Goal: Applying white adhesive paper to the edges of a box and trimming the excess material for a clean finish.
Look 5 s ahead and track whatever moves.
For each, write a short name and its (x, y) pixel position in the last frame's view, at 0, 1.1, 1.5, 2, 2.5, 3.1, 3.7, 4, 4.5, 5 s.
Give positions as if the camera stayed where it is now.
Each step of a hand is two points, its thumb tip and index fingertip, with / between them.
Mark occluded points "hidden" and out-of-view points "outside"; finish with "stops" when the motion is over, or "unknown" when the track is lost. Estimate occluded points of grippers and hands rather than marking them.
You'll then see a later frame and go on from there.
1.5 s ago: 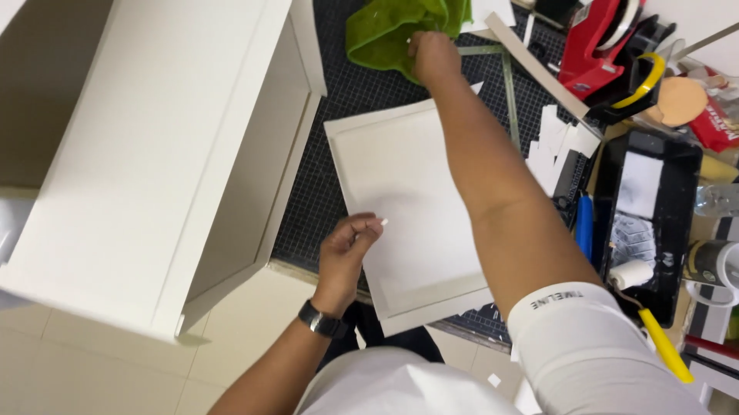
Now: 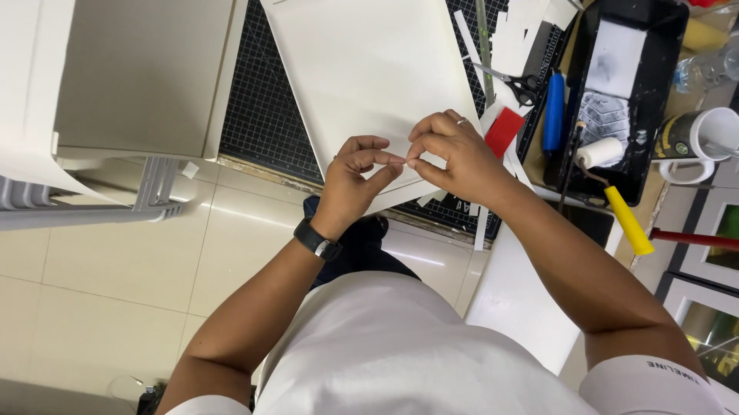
tiny white paper piece: (406, 161) (394, 188) (393, 189) (393, 191) (390, 191) (393, 192) (395, 186) stops
left hand: (399, 167)/(401, 161) (383, 216)/(385, 185) (383, 216)/(384, 193) (383, 216)/(384, 193) (381, 186)/(379, 172) (387, 193)/(384, 169) (384, 189)/(378, 160) (386, 188)/(380, 160) (388, 189)/(383, 166) (375, 189)/(383, 172)
right hand: (414, 162)/(412, 160) (405, 188)/(406, 188) (404, 191)/(403, 188) (403, 191)/(402, 189) (405, 188)/(403, 188) (404, 197)/(399, 192) (403, 182)/(402, 178) (405, 184)/(402, 183) stops

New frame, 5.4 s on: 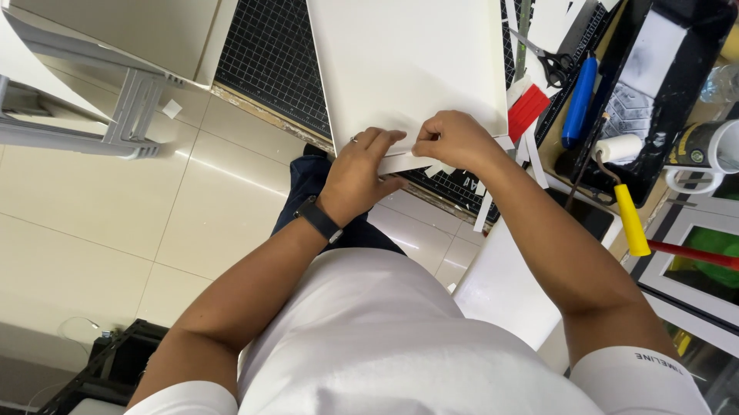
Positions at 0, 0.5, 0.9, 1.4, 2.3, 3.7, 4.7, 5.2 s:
left hand: (400, 181)/(403, 138) (394, 173)/(397, 154) (395, 171)/(399, 156) (395, 170)/(401, 156) (394, 168)/(403, 156) (395, 168)/(402, 157) (403, 160)/(419, 129) (404, 152)/(423, 123)

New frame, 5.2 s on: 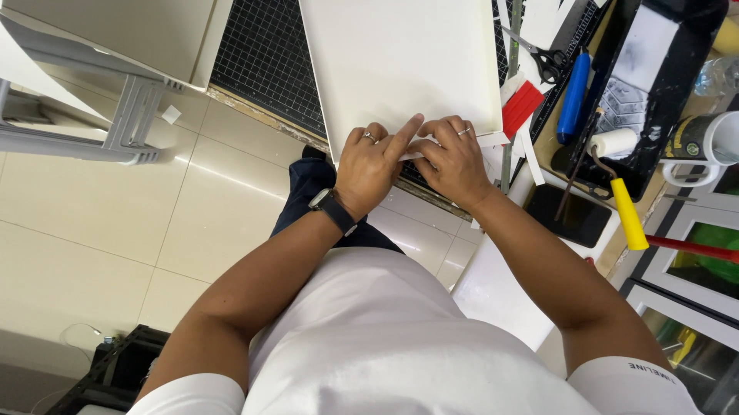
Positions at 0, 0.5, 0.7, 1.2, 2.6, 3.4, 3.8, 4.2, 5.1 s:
left hand: (398, 149)/(416, 119) (394, 155)/(409, 98) (392, 157)/(411, 101) (394, 157)/(419, 110) (376, 155)/(399, 102) (395, 150)/(415, 100) (380, 161)/(404, 104) (394, 158)/(414, 109) (382, 154)/(408, 114)

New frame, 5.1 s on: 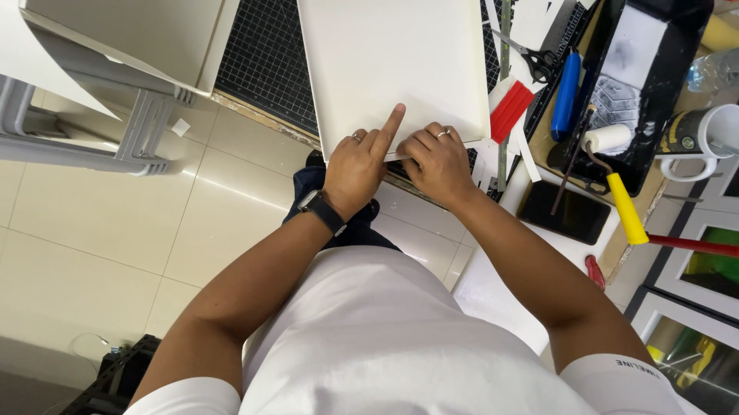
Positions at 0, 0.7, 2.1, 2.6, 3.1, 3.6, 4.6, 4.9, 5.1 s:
left hand: (377, 152)/(400, 111) (376, 150)/(395, 113) (377, 168)/(381, 129) (380, 170)/(372, 126) (381, 171)/(376, 126) (380, 173)/(377, 127) (390, 173)/(390, 174) (386, 166)/(385, 177) (387, 163)/(380, 180)

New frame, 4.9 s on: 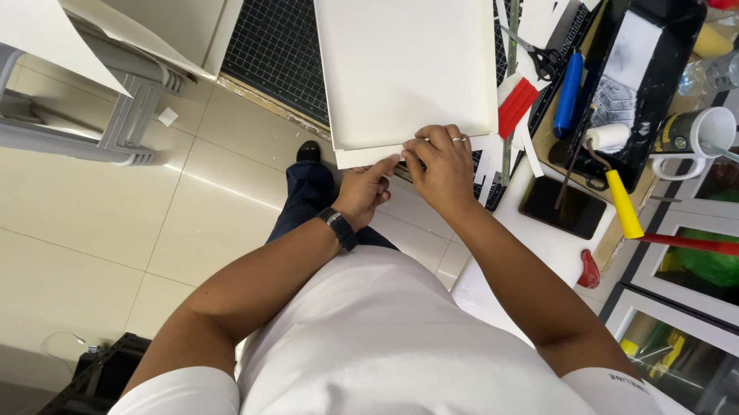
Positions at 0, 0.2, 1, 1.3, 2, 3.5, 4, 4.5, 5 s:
shallow white box lid: (406, 63) (406, 64) (407, 62) (406, 61) (411, 24) stops
tiny white paper piece: hidden hidden hidden (419, 138) (447, 132) (525, 142) (566, 122) (589, 93) (583, 124)
long thin brown glue brush: (574, 154) (574, 154) (574, 154) (574, 154) (574, 154) (686, 95) (709, 124) outside (736, 211)
left hand: (397, 158)/(395, 169) (398, 155)/(391, 172) (397, 157)/(390, 174) (396, 157)/(391, 172) (434, 143)/(438, 130) (520, 146)/(518, 146) (560, 125)/(558, 123) (577, 96)/(582, 89) (575, 125)/(579, 120)
right hand: (406, 152)/(408, 149) (405, 152)/(407, 148) (411, 141)/(414, 144) (421, 135)/(422, 138) (460, 126)/(453, 130) (683, 81)/(673, 91) (671, 95)/(652, 105) outside/(701, 163) (691, 167)/(655, 160)

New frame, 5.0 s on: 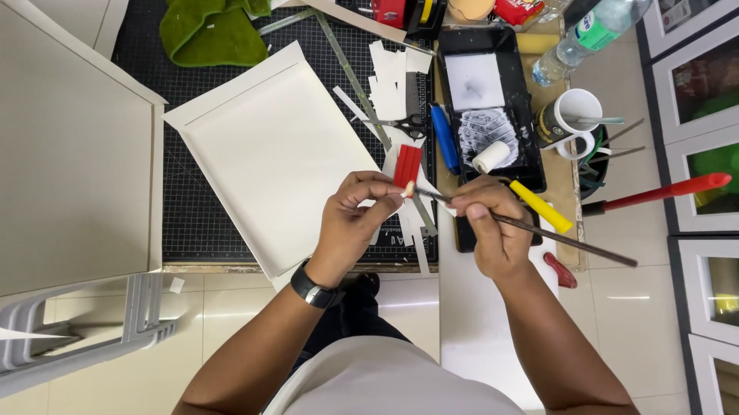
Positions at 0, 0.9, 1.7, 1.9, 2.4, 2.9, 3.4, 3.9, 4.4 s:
tiny white paper piece: (404, 194) (401, 200) (398, 203) (398, 203) (392, 203) (381, 205) (384, 217) (363, 235) (357, 240)
long thin brown glue brush: (522, 226) (499, 250) (483, 250) (483, 245) (530, 156) (527, 178) (494, 176) stops
left hand: (397, 198)/(401, 191) (392, 207)/(399, 196) (395, 210)/(397, 201) (392, 209)/(395, 203) (384, 206)/(390, 199) (371, 208)/(386, 203) (369, 220)/(374, 206) (357, 246)/(352, 232) (339, 248)/(332, 232)
right hand: (478, 202)/(457, 204) (456, 223)/(438, 219) (442, 223)/(432, 222) (438, 217)/(430, 222) (511, 135)/(509, 139) (533, 161)/(522, 152) (394, 222)/(388, 220) (383, 238)/(375, 240) (366, 240)/(363, 242)

